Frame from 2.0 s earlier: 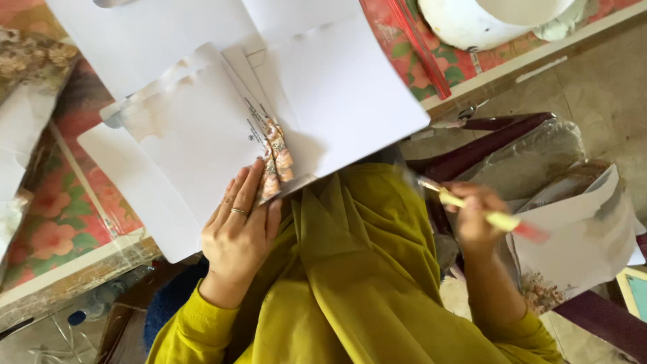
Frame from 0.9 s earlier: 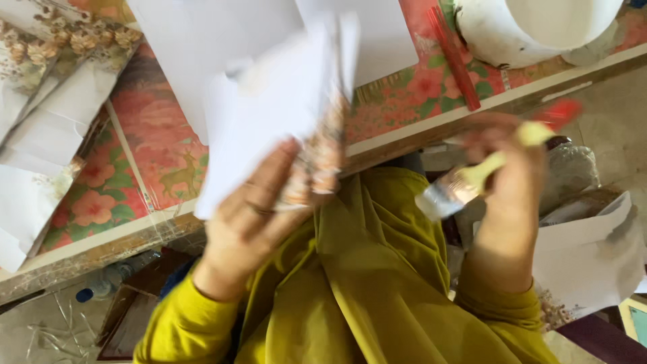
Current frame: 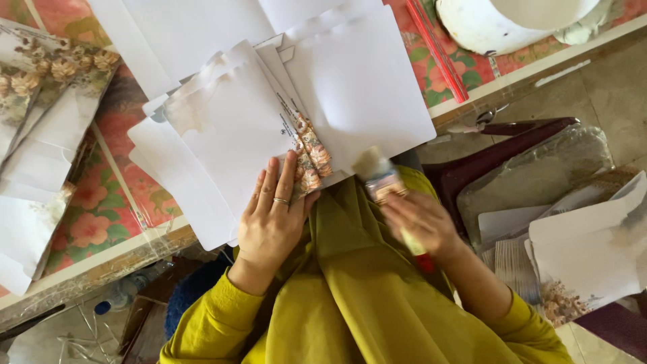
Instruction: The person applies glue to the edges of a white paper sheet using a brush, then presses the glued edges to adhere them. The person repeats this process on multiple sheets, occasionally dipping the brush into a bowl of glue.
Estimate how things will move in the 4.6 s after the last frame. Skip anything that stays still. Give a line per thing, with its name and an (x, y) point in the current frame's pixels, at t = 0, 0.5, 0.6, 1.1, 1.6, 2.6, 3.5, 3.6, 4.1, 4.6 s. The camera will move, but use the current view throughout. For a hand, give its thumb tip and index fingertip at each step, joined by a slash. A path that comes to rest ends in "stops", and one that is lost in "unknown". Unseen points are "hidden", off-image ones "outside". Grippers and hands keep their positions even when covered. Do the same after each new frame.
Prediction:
yellow brush with red tip: (397, 210) (435, 204) (461, 204) (471, 178) (359, 169) (475, 189) (464, 203) (489, 201) (360, 173) (521, 140)
stack of floral envelopes: (241, 136) (237, 132) (237, 131) (222, 157) (226, 131) (226, 131) (223, 128) (219, 123) (223, 130) (217, 77)
white envelope sheet: (359, 91) (359, 91) (359, 91) (358, 83) (299, 118) hidden hidden hidden hidden hidden
white envelope sheet: hidden hidden hidden hidden (364, 85) (364, 85) (364, 85) (364, 85) (300, 123) hidden
left hand: (321, 187)/(302, 172) (318, 187)/(303, 174) (317, 186)/(302, 173) (286, 209)/(282, 222) (260, 197)/(277, 179) (306, 189)/(287, 160) (308, 187)/(290, 182) (304, 185)/(288, 182) (286, 206)/(277, 184) (241, 147)/(216, 108)
right hand: (391, 214)/(384, 211) (424, 205)/(422, 199) (450, 205)/(448, 197) (455, 151)/(433, 112) (334, 151)/(326, 114) (468, 195)/(467, 186) (445, 201)/(443, 193) (488, 189)/(479, 187) (339, 159)/(332, 114) (544, 101)/(547, 93)

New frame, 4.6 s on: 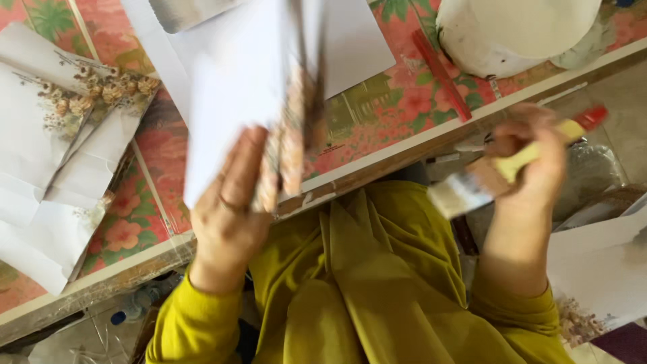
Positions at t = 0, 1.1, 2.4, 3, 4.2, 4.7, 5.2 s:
yellow brush with red tip: (516, 162) (406, 228) (358, 188) (510, 186) (502, 208) (374, 193) (460, 180)
stack of floral envelopes: (253, 113) (256, 149) (182, 124) (245, 150) (262, 149) (251, 145) (284, 158)
white envelope sheet: hidden (372, 114) (284, 145) hidden hidden hidden hidden
white envelope sheet: hidden hidden (374, 114) (374, 114) (374, 114) (319, 147) hidden
left hand: (268, 169)/(251, 138) (328, 202)/(310, 190) (268, 246)/(252, 216) (293, 208)/(301, 193) (317, 198)/(311, 205) (264, 204)/(271, 200) (311, 230)/(306, 204)
right hand: (533, 127)/(535, 121) (402, 229)/(394, 225) (341, 165)/(335, 137) (579, 174)/(526, 140) (517, 183)/(489, 188) (360, 181)/(355, 142) (432, 165)/(414, 141)

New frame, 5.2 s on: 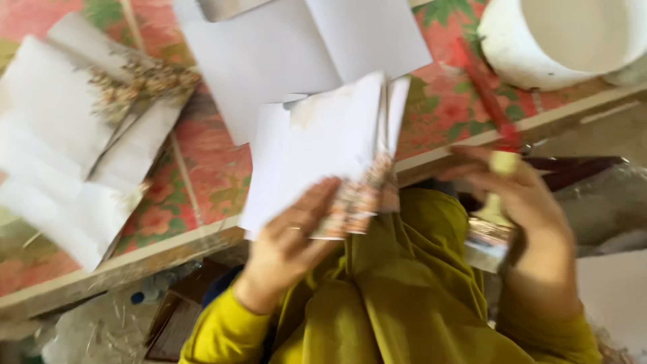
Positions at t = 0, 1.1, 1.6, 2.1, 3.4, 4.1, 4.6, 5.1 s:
yellow brush with red tip: (497, 194) outside outside outside (443, 252) (535, 199) (394, 196) (406, 196)
stack of floral envelopes: hidden hidden hidden hidden (362, 142) (373, 135) (326, 150) (324, 147)
left hand: (343, 230)/(342, 205) outside outside outside (373, 203)/(391, 169) (378, 207)/(382, 166) (301, 168)/(318, 154) (323, 189)/(319, 169)
right hand: (470, 175)/(451, 149) outside outside outside (434, 255)/(427, 249) (513, 179)/(500, 160) (383, 185)/(371, 144) (387, 177)/(371, 147)

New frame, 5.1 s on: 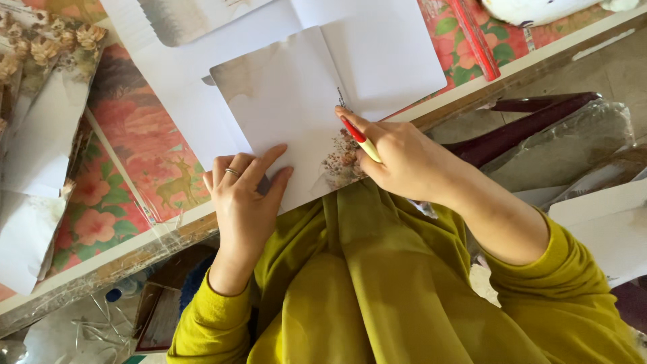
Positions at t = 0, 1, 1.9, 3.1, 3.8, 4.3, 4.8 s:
yellow brush with red tip: (386, 167) (628, 76) (427, 223) (376, 166) (403, 80) (581, 111) (449, 199)
stack of floral envelopes: (285, 119) (275, 107) (245, 126) (225, 144) (283, 128) (225, 113) (231, 125)
white envelope sheet: hidden hidden (385, 73) (296, 114) hidden hidden hidden
left hand: (291, 169)/(283, 147) (334, 252)/(247, 165) (337, 184)/(310, 185) (305, 201)/(290, 185) (331, 191)/(342, 178) (322, 168)/(306, 165) (341, 182)/(309, 181)
right hand: (363, 147)/(341, 113) outside (426, 242)/(420, 236) (364, 155)/(348, 100) (357, 56)/(341, 64) outside/(602, 85) (441, 205)/(434, 199)

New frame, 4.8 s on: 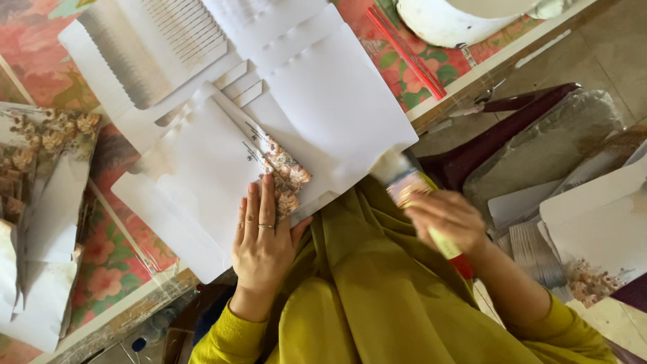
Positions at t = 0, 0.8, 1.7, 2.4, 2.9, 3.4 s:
yellow brush with red tip: (425, 212) (484, 171) (498, 140) (443, 202) (472, 195) (432, 204)
stack of floral envelopes: (207, 177) (213, 176) (238, 165) (228, 171) (231, 171) (248, 165)
white envelope sheet: hidden hidden (348, 99) (348, 99) (348, 99) (371, 110)
left hand: (314, 212)/(287, 215) (300, 223)/(289, 192) (289, 241)/(289, 237) (321, 204)/(301, 190) (317, 208)/(300, 195) (330, 209)/(319, 196)
right hand: (419, 219)/(411, 215) (466, 146)/(446, 140) (491, 106)/(473, 81) (436, 207)/(428, 202) (458, 197)/(455, 186) (371, 141)/(363, 127)

